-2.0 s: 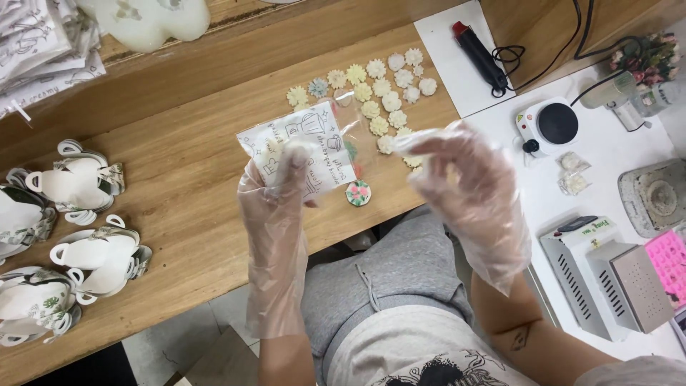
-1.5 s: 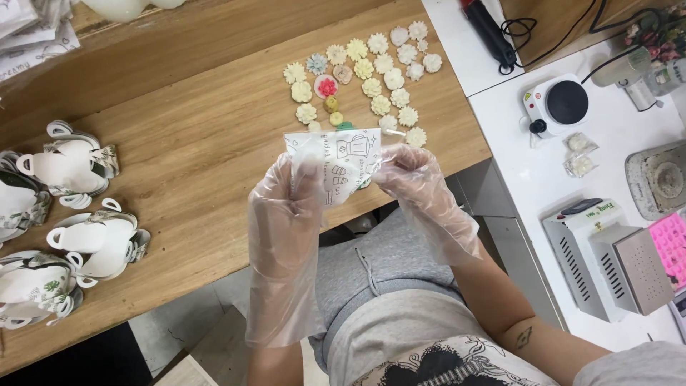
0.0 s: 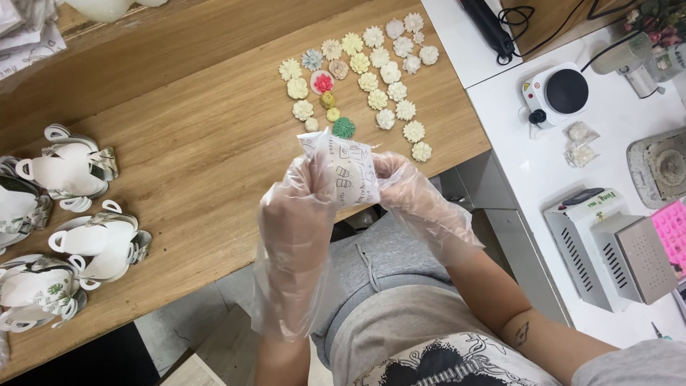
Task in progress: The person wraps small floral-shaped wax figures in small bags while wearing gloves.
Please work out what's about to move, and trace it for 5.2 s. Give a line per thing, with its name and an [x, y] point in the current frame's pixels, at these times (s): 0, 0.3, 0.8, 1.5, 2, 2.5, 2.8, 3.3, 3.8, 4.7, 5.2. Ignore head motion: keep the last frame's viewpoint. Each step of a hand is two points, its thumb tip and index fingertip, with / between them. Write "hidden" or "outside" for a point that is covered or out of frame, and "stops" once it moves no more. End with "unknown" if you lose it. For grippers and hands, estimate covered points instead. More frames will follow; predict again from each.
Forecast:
small printed plastic bag: [341, 169] [324, 163] [334, 145] [280, 195] [276, 246] [281, 237] [279, 224] [312, 179] [347, 190] [357, 205] [262, 205]
cream daisy wax flower: hidden hidden [327, 195] [377, 161] [339, 165] [320, 159] [327, 161] stops
left hand: [323, 163]/[319, 165] [297, 156]/[294, 171] [336, 163]/[324, 164] [254, 188]/[261, 201] [253, 237]/[260, 258] [258, 231]/[262, 244] [256, 217]/[266, 233] [306, 190]/[299, 188] [347, 189]/[337, 187] [330, 185]/[342, 201] [244, 225]/[258, 223]
right hand: [354, 191]/[343, 166] [364, 175]/[354, 166] [335, 220]/[340, 197] [394, 149]/[354, 165] [332, 176]/[342, 157] [319, 166]/[324, 148] [345, 132]/[352, 134] [343, 187]/[332, 195] [351, 158]/[346, 165] [366, 175]/[362, 172] [559, 124]/[560, 130]

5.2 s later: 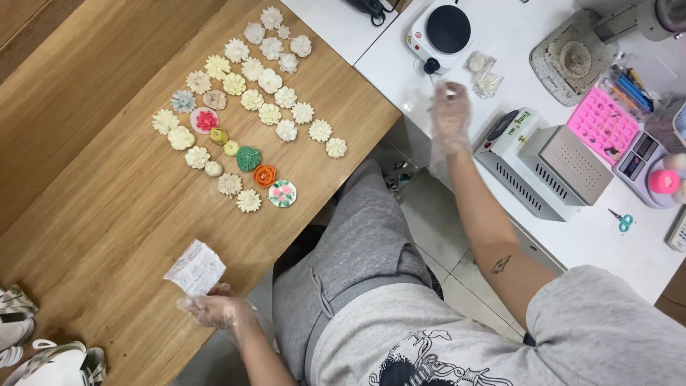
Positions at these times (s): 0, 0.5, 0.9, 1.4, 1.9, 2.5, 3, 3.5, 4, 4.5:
small printed plastic bag: [196, 268] [185, 261] [156, 274] [137, 299] [132, 305] outside stops
small printed plastic bag: [487, 85] [458, 97] [429, 108] [391, 124] [255, 85] [244, 86] [201, 117] [158, 179] [154, 290] [152, 266]
white wax flower: [489, 84] [461, 97] [433, 110] [398, 128] [354, 124] [293, 120] [215, 114] [173, 164] [171, 272] [152, 260]
left hand: [184, 298]/[201, 286] [188, 306]/[190, 304] [191, 270]/[160, 277] [221, 251]/[188, 246] [213, 247]/[197, 231] [236, 253]/[199, 234] [283, 344]/[234, 318] [50, 375]/outside [101, 297]/[94, 244] [150, 293]/[130, 248]
right hand: [438, 82]/[443, 86] [474, 81]/[483, 74] [464, 110]/[492, 92] [399, 114]/[392, 113] [260, 83]/[254, 74] [253, 93]/[242, 71] [228, 126]/[214, 109] [143, 175]/[123, 136] [92, 309]/[49, 241] [117, 321]/[76, 253]

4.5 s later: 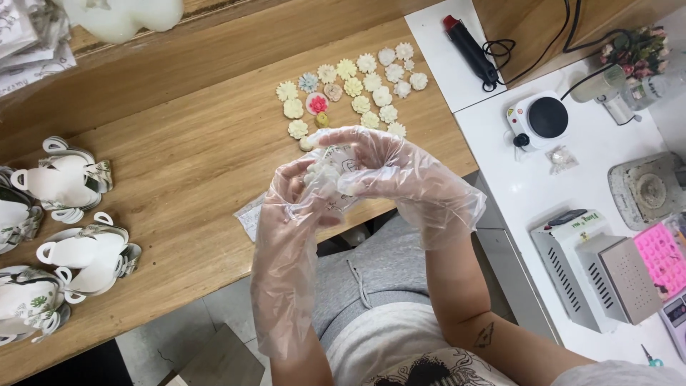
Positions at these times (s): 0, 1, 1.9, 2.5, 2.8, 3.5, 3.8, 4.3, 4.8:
small printed plastic bag: [334, 177] [316, 154] [344, 163] [324, 126] [327, 125] [354, 166] [342, 152] [330, 149] [326, 178]
left hand: [330, 194]/[318, 160] [326, 181]/[308, 151] [324, 180]/[327, 145] [324, 161]/[317, 128] [328, 161]/[327, 129] [338, 165]/[333, 162] [324, 160]/[320, 155] [328, 161]/[322, 161] [295, 153]/[305, 166]
right hand: [348, 188]/[326, 136] [356, 155]/[348, 101] [366, 148]/[365, 120] [332, 165]/[330, 122] [342, 157]/[338, 131] [356, 128]/[360, 107] [338, 159]/[342, 112] [338, 141]/[346, 131] [344, 138]/[352, 138]

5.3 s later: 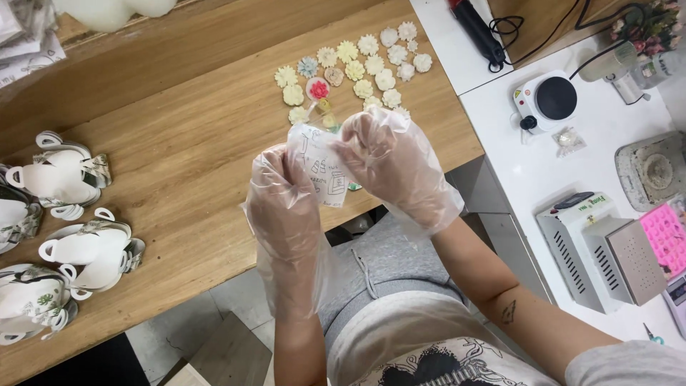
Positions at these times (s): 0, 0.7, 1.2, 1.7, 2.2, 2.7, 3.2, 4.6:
small printed plastic bag: [320, 163] [334, 144] [320, 168] [324, 166] [331, 190] [335, 185] [338, 186] [271, 207]
white wax flower: hidden [338, 129] [304, 170] [307, 173] [329, 200] [344, 184] [353, 185] [388, 139]
left hand: [290, 152]/[289, 162] [285, 178]/[340, 171] [287, 167]/[278, 133] [290, 171]/[283, 142] [311, 197]/[322, 188] [319, 195]/[325, 182] [317, 193]/[329, 181] [241, 221]/[254, 202]
right hand: [335, 146]/[353, 142] [337, 188]/[336, 172] [369, 186]/[380, 168] [358, 194]/[350, 180] [347, 203]/[332, 198] [356, 187]/[345, 192] [362, 187]/[350, 185] [368, 177]/[364, 189]

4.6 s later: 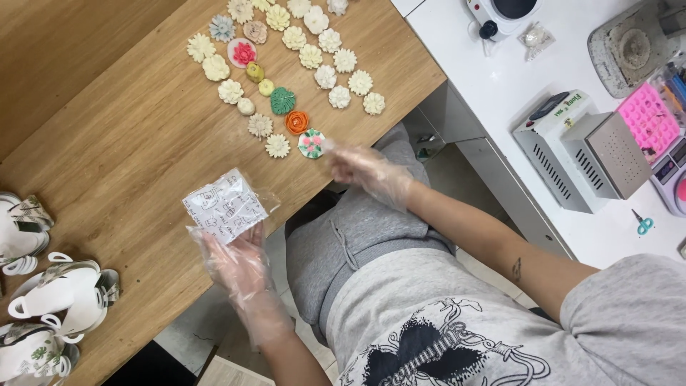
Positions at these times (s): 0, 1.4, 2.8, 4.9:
small printed plastic bag: [227, 207] [308, 201] [324, 234] [224, 202]
left hand: [196, 232]/[208, 205] [282, 202]/[248, 170] [289, 237]/[290, 231] [241, 217]/[214, 206]
right hand: [326, 148]/[327, 160] [303, 188]/[282, 150] [304, 217]/[311, 206] [522, 76]/[536, 52]

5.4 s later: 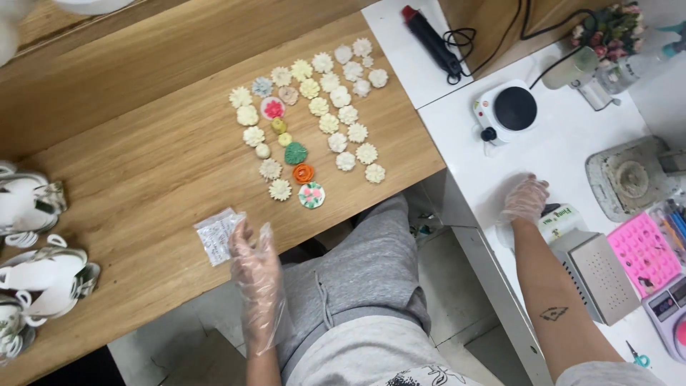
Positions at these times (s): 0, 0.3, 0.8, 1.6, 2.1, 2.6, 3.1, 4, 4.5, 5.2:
small printed bag with wax flower: hidden [464, 193] [272, 244] [249, 252] [231, 260] [255, 258] [244, 247] [222, 262] [191, 268] [208, 259]
left hand: [266, 230]/[242, 220] [303, 243]/[292, 224] [306, 259]/[299, 234] [287, 259]/[289, 240] [277, 262]/[278, 247] [287, 259]/[290, 243] [283, 252]/[276, 236] [274, 253]/[263, 231] [276, 250]/[250, 225] [275, 243]/[257, 215]
right hand: [520, 187]/[535, 176] [450, 192]/[464, 181] [302, 225]/[312, 222] [292, 219]/[293, 214] [289, 232]/[284, 216] [292, 235]/[293, 232] [300, 209]/[306, 204] [284, 237]/[282, 212] [265, 255]/[256, 226] [275, 239]/[270, 227]

